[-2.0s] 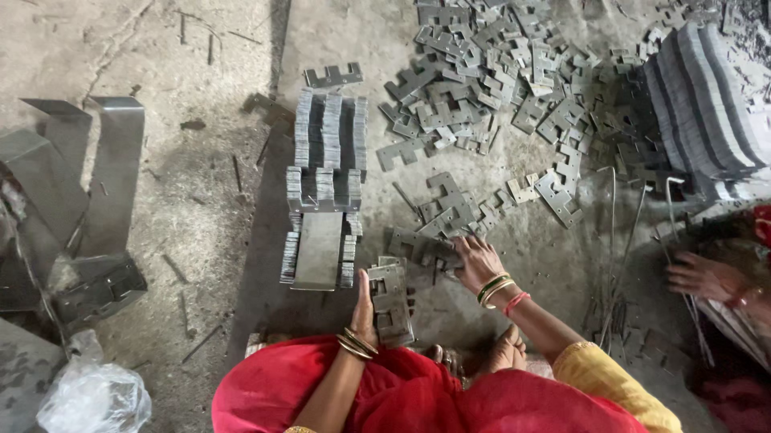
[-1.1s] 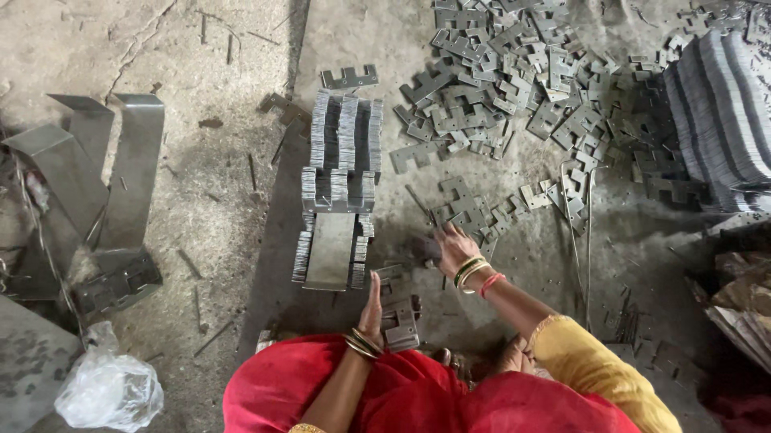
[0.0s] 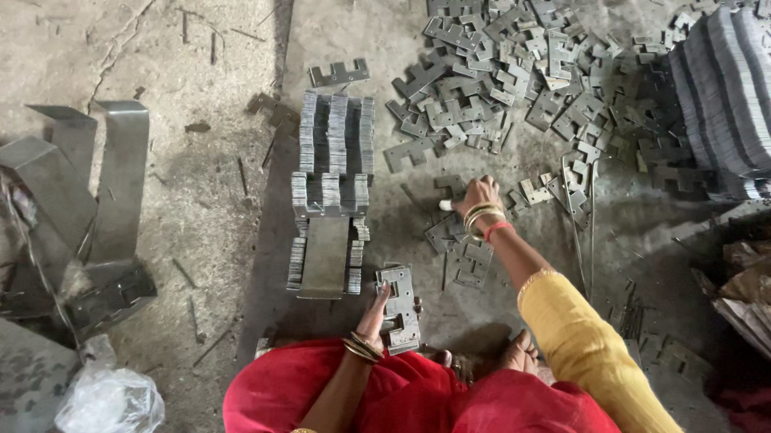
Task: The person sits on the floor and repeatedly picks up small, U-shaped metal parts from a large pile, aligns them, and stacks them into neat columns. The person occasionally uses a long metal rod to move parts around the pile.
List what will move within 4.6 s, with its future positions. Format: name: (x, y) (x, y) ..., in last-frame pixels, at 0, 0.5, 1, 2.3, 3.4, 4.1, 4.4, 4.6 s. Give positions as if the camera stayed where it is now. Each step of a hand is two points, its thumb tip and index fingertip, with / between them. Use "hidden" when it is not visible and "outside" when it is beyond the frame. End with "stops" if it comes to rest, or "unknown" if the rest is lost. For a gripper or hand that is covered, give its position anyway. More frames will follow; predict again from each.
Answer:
first bunch of E-shaped metal plates: (399, 309) (408, 308) (405, 296) (406, 314) (411, 303) (398, 273) (404, 242) (368, 236)
left hand: (386, 282)/(411, 289) (387, 276)/(390, 277) (393, 282)/(395, 278) (392, 295)/(391, 288) (398, 286)/(394, 284) (423, 294)/(419, 271) (376, 262)/(381, 242) (350, 246)/(354, 241)
right hand: (449, 206)/(472, 193) (464, 254)/(438, 231) (475, 243)/(460, 227) (508, 232)/(497, 209) (454, 251)/(461, 237) (512, 284)/(500, 274) (431, 260)/(444, 227) (398, 257)/(418, 210)

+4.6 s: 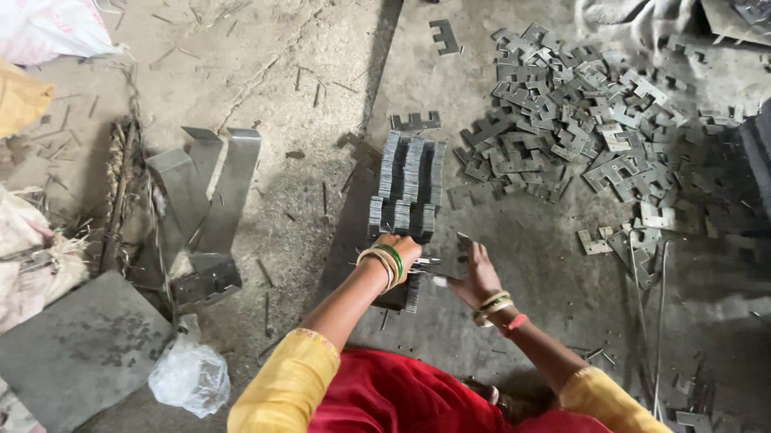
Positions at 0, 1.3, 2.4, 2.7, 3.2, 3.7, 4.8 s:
first bunch of E-shaped metal plates: (416, 261) (393, 243) (401, 239) stops
two-pronged hooked metal rod: (648, 313) (648, 313) (648, 313) (648, 313) (661, 311) (744, 287) (637, 251)
left hand: (399, 267)/(403, 263) (375, 264)/(348, 213) (391, 256)/(362, 195) (403, 259)/(365, 206) (413, 265)/(375, 234) stops
right hand: (442, 280)/(462, 240) (406, 272)/(440, 229) (411, 264)/(450, 210) (568, 298)/(584, 280) (662, 358)/(669, 363) (725, 315)/(736, 311) (631, 293)/(640, 277)

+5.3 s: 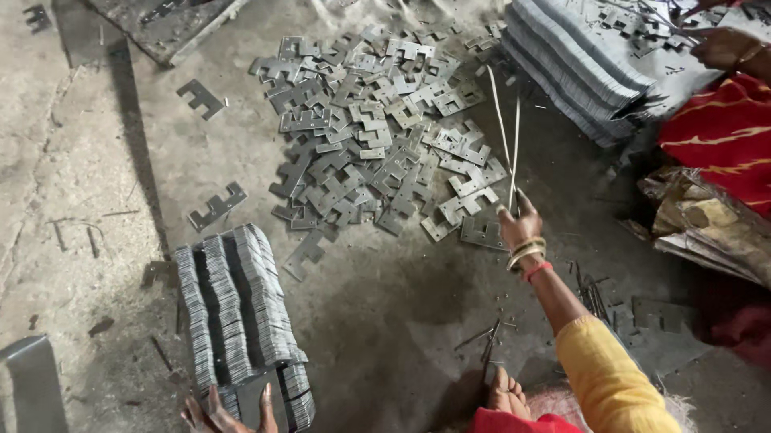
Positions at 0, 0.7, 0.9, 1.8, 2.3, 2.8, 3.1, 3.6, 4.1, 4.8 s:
two-pronged hooked metal rod: (511, 162) (490, 134) (477, 178) (545, 185) (533, 144) (512, 312) (558, 333) (556, 355) (563, 318) (348, 233)
left hand: (273, 386)/(214, 390) (267, 390)/(210, 393) (269, 391)/(211, 393) (276, 396)/(216, 394) (271, 395)/(215, 398) (289, 425)/(241, 427) outside outside outside outside
right hand: (500, 205)/(519, 185) (489, 176)/(499, 159) (482, 234)/(489, 211) (538, 217)/(554, 197) (527, 168)/(548, 154) (531, 382)/(542, 340) (573, 396)/(587, 361) (623, 429)/(632, 399) (580, 364)/(594, 330) (393, 250)/(388, 218)

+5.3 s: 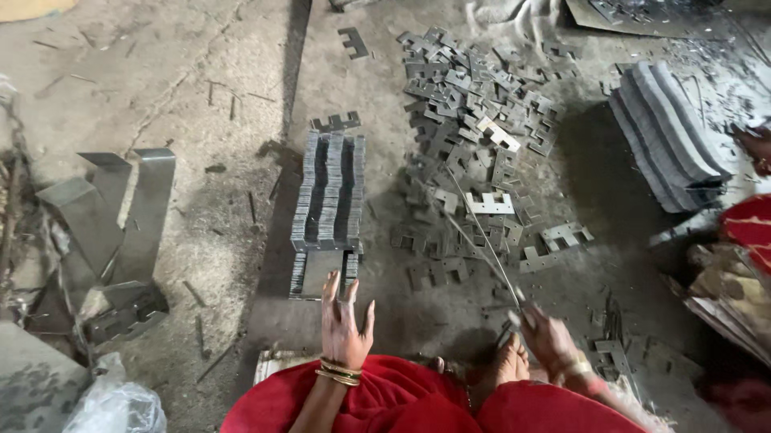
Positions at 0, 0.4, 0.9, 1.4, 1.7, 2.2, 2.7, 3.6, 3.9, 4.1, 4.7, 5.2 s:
two-pronged hooked metal rod: (489, 250) (506, 248) (492, 153) (502, 262) (570, 242) (583, 241) stops
second bunch of E-shaped metal plates: hidden hidden hidden hidden hidden hidden (417, 256) (393, 300) (404, 299) (396, 298) (387, 304) (387, 306)
left hand: (370, 302)/(352, 279) (383, 304)/(368, 279) (377, 308)/(369, 284) (391, 309)/(381, 284) (415, 307)/(406, 290) (407, 260)/(419, 241) (405, 268)/(404, 258) (399, 297)/(381, 287) (384, 277)/(387, 284) (398, 297)/(391, 290) (371, 290)/(374, 291) (369, 289)/(383, 292)
right hand: (517, 317)/(521, 299) (536, 308)/(542, 289) (500, 189)/(503, 185) (526, 346)/(534, 320) (565, 315)/(582, 295) (493, 269)/(486, 245) (485, 256)/(475, 236) (453, 244)/(467, 236) (448, 267)/(447, 246) (451, 264)/(464, 241) (437, 296)/(416, 268) (429, 301)/(423, 273)

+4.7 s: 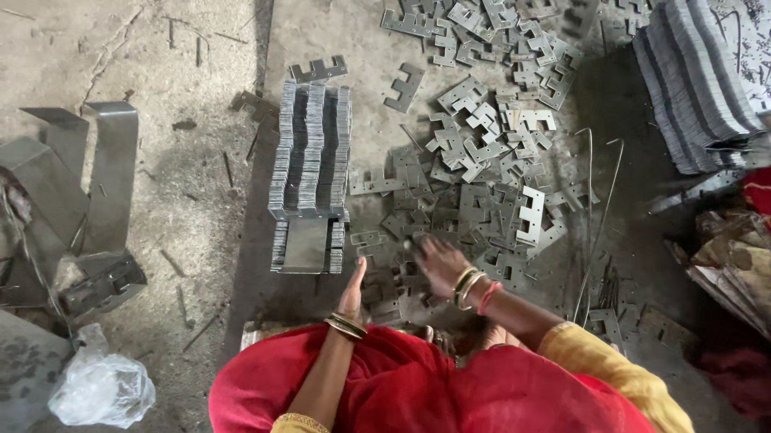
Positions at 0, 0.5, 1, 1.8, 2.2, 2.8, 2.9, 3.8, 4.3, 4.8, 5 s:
second bunch of E-shaped metal plates: (378, 274) (377, 279) (378, 283) (375, 281) (371, 280) (375, 282) (375, 284) (382, 291) (378, 291) (394, 286) (389, 290)
left hand: (360, 262)/(365, 259) (357, 263)/(374, 262) (372, 276)/(372, 267) (351, 261)/(383, 262) (338, 261)/(378, 260) (349, 259)/(382, 260) (350, 261)/(383, 262) (353, 263)/(390, 269) (348, 261)/(385, 270) (369, 268)/(383, 266) (370, 266)/(392, 267)
right hand: (430, 269)/(410, 238) (420, 281)/(414, 252) (451, 231)/(428, 223) (439, 248)/(434, 237) (425, 279)/(422, 253) (431, 275)/(433, 242) (431, 263)/(437, 239) (456, 235)/(456, 214) (468, 226)/(467, 206) (485, 267)/(481, 242) (474, 263)/(473, 246)

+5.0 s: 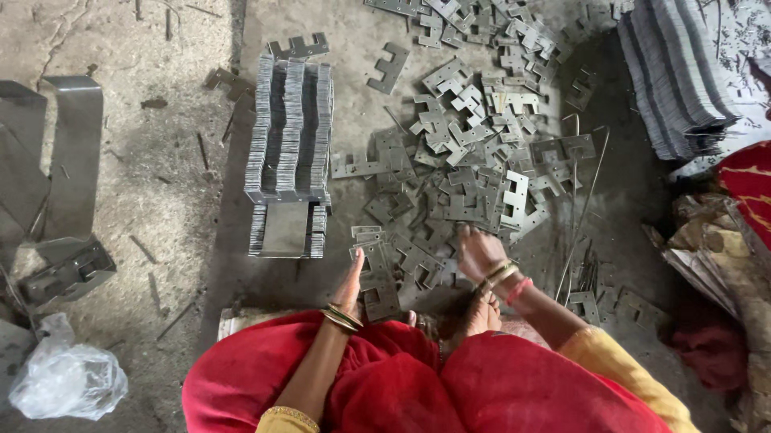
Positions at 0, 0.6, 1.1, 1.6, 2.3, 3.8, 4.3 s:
left hand: (357, 250)/(378, 251) (354, 253)/(382, 257) (352, 262)/(374, 262) (352, 263)/(381, 266) (370, 267)/(384, 271) (358, 260)/(377, 262) (367, 259)/(389, 266)
right hand: (462, 248)/(461, 230) (457, 231)/(451, 203) (444, 220)/(457, 204) (445, 228)/(453, 208) (519, 201)/(530, 187) (489, 229)/(507, 211) (467, 259)/(466, 231)

